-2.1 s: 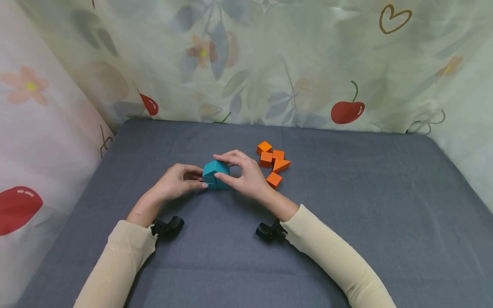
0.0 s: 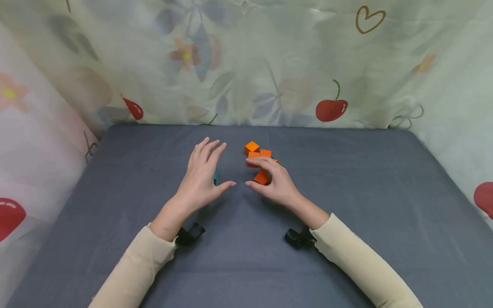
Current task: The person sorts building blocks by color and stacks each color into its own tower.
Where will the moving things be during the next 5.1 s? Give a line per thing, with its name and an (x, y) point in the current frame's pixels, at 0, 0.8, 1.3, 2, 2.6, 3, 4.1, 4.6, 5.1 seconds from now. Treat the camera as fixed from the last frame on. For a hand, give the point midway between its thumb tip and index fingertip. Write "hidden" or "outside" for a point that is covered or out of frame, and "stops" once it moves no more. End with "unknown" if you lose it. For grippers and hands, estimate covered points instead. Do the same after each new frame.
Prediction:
orange cube: (262, 178) (262, 178) (262, 178) (262, 181) (270, 185) (278, 184) (291, 180) stops
left hand: (231, 164) (252, 172) (257, 176) (260, 180) (266, 183) (274, 183) (286, 181) (287, 181) (277, 173)
right hand: (247, 172) (259, 177) (261, 178) (263, 180) (270, 184) (278, 182) (292, 178) stops

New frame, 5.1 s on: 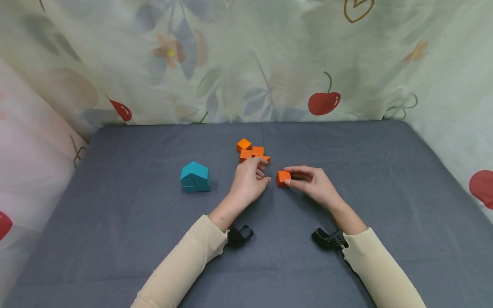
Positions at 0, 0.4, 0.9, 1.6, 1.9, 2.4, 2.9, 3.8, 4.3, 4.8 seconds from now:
orange cube: (246, 155) (246, 155) (247, 156) (248, 159) (247, 159) (246, 161) (250, 155) (270, 170) (271, 174) (272, 178)
left hand: (269, 171) (255, 156) (251, 152) (250, 157) (249, 157) (249, 159) (253, 153) (272, 169) unknown

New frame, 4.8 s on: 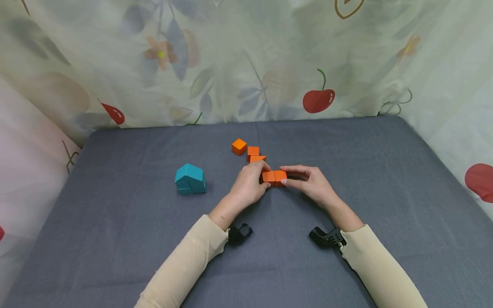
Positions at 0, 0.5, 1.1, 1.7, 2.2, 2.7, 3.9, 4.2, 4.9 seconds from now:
orange cube: (253, 152) (253, 152) (253, 152) (253, 152) (253, 152) (255, 152) (269, 156) (276, 164) (280, 170)
left hand: (270, 176) (272, 176) (262, 160) (255, 150) (253, 149) (254, 153) (269, 155) (276, 163) (281, 169)

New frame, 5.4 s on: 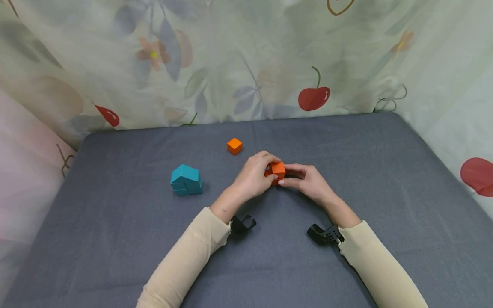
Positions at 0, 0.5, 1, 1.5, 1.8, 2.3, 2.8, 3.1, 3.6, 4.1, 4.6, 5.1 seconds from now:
light orange cube: (235, 145) (235, 145) (235, 145) (235, 145) (235, 145) (235, 145) (235, 145) (235, 145) (236, 145) (237, 145) (243, 142) (255, 155)
left hand: (278, 168) (279, 168) (278, 166) (272, 155) (264, 150) (250, 143) (241, 141) (239, 141) (236, 146) (236, 146) (243, 142) (256, 154)

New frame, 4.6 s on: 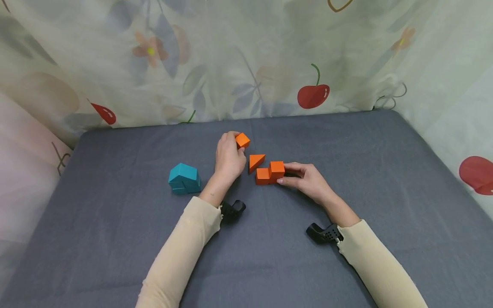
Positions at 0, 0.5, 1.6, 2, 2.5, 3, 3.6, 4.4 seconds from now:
light orange cube: (243, 141) (254, 154) (264, 169) stops
left hand: (242, 140) (255, 153) (263, 166) (266, 167) (255, 150) (253, 149) (254, 156) (253, 159)

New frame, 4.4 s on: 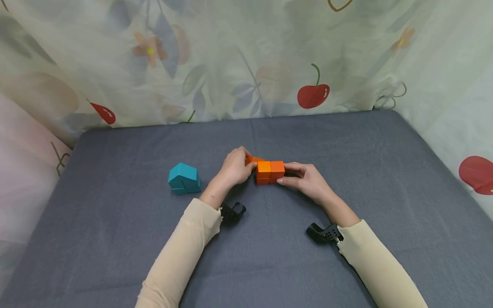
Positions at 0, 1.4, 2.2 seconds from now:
orange triangular block: (254, 160) (266, 152) (272, 161)
left hand: (253, 159) (265, 151) (274, 161)

